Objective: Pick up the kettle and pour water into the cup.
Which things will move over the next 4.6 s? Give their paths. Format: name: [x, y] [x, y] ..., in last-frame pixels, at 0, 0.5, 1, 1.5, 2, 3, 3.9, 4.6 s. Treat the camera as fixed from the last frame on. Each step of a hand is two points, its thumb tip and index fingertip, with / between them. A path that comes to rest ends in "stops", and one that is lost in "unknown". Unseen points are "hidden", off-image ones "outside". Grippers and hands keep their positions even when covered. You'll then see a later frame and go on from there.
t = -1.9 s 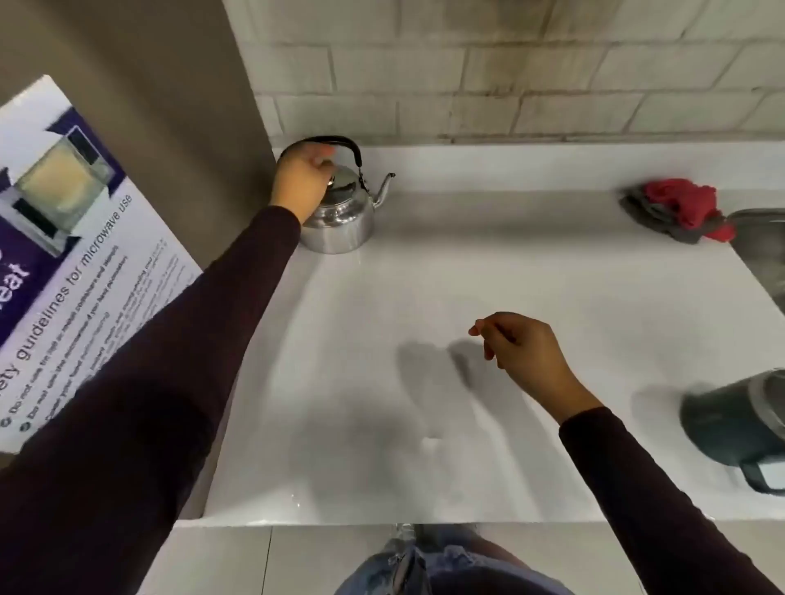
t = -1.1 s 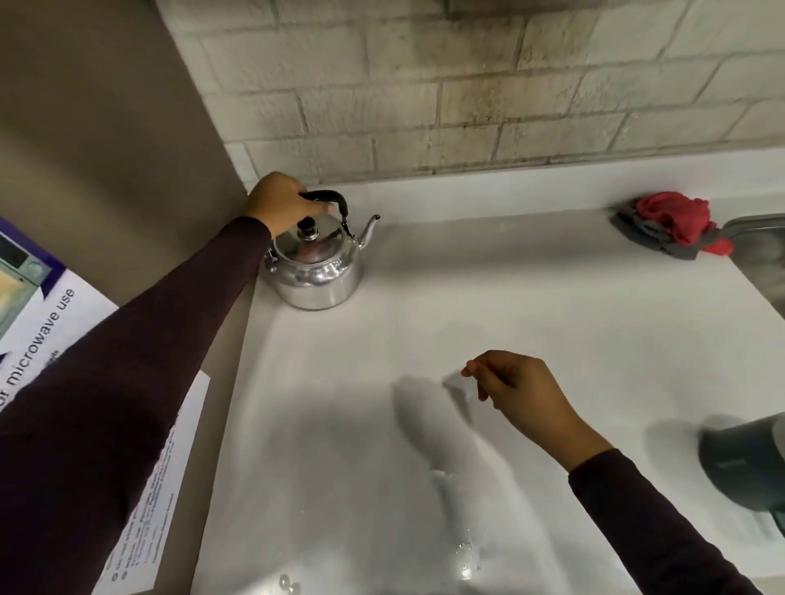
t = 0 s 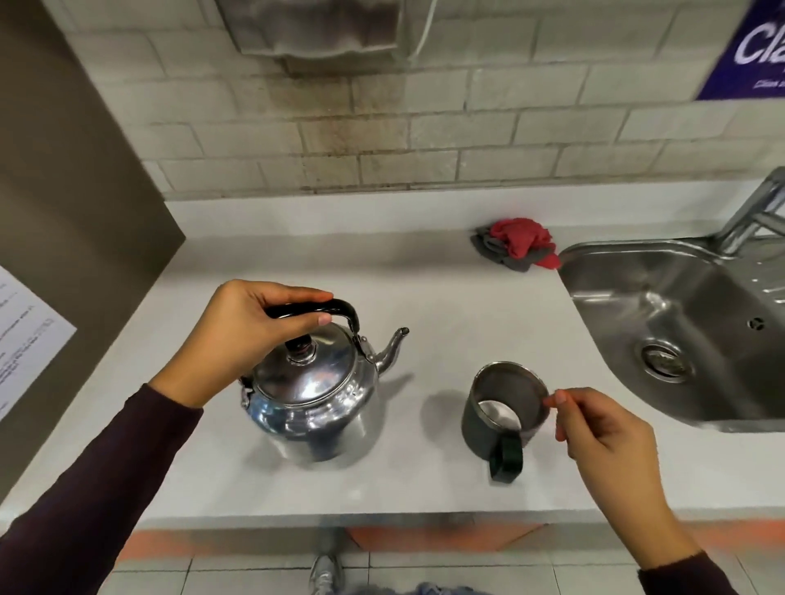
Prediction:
silver kettle with black handle: [312, 395] [351, 452] [375, 427] [388, 398] [388, 388] [359, 376] [340, 372] [357, 388]
left hand: [329, 321]/[332, 295] [384, 371]/[397, 344] [439, 360]/[466, 339] [460, 341]/[494, 330] [470, 339]/[498, 328] [456, 332]/[489, 320] [444, 328]/[474, 317] [417, 327]/[441, 306]
right hand: [557, 396]/[547, 414] [538, 457]/[532, 475] [529, 457]/[526, 482] [520, 455]/[522, 481] [506, 447]/[491, 470] [503, 450]/[493, 479] stops

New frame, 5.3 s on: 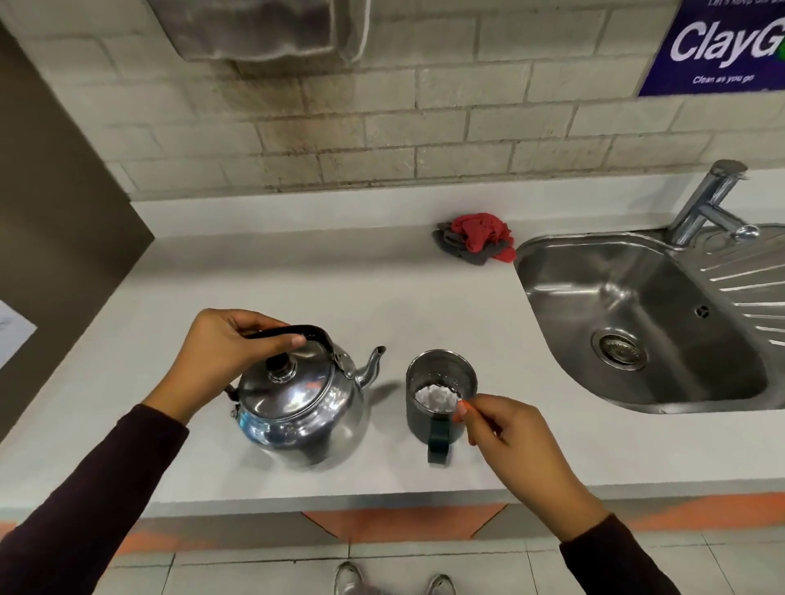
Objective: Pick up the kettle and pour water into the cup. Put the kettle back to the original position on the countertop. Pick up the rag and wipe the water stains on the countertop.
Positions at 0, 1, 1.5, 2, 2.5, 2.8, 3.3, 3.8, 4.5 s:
silver kettle with black handle: [298, 400] [171, 301] [165, 252] stops
pinkish-red rag: [480, 229] [480, 229] [480, 229] [480, 229] [480, 229] [480, 229] [480, 229] [467, 234] [526, 286]
left hand: [302, 341]/[296, 329] [157, 225]/[139, 242] [146, 189]/[126, 197] [146, 187]/[135, 197] [218, 259]/[225, 259] [292, 292]/[290, 293] [388, 287]/[400, 287] [369, 293]/[388, 290] [375, 323]/[390, 329]
right hand: [462, 406]/[460, 430] [240, 301]/[230, 320] [233, 303]/[222, 321] [227, 301]/[217, 317] [248, 282]/[242, 302] [332, 279]/[331, 297] [495, 257]/[494, 258] [472, 233]/[468, 227] [553, 186]/[554, 185]

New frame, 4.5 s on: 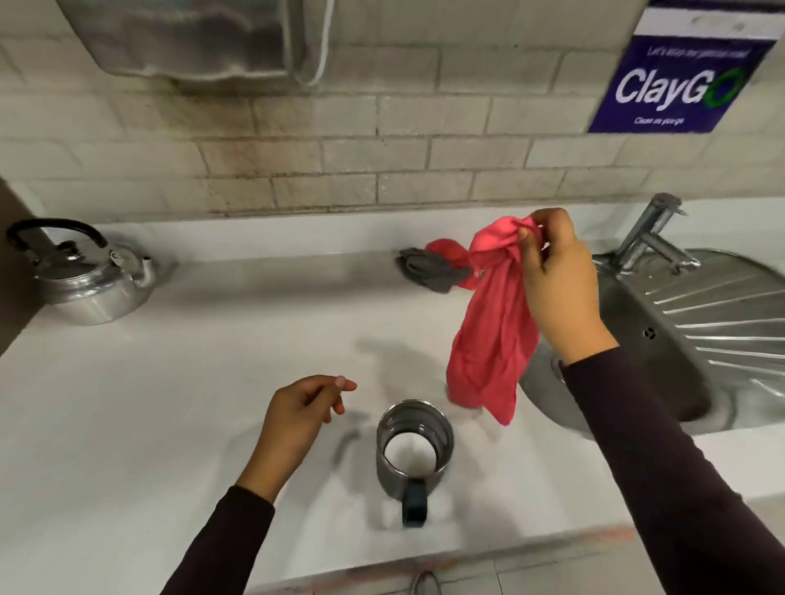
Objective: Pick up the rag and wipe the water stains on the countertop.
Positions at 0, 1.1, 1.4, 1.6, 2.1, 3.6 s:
dark green metal mug: [413, 451] [411, 444] [378, 431] [333, 431] [309, 435] [404, 446]
pinkish-red rag: [494, 321] [488, 440] [457, 430] [412, 440] [402, 467] [491, 482]
left hand: [339, 375]/[357, 384] [417, 479]/[417, 529] [377, 468]/[372, 522] [332, 470]/[331, 529] [311, 470]/[307, 529] [330, 450]/[349, 477]
right hand: [524, 230]/[524, 228] [468, 425]/[458, 399] [441, 412]/[432, 388] [384, 422]/[374, 397] [383, 486]/[360, 470] [478, 430]/[471, 434]

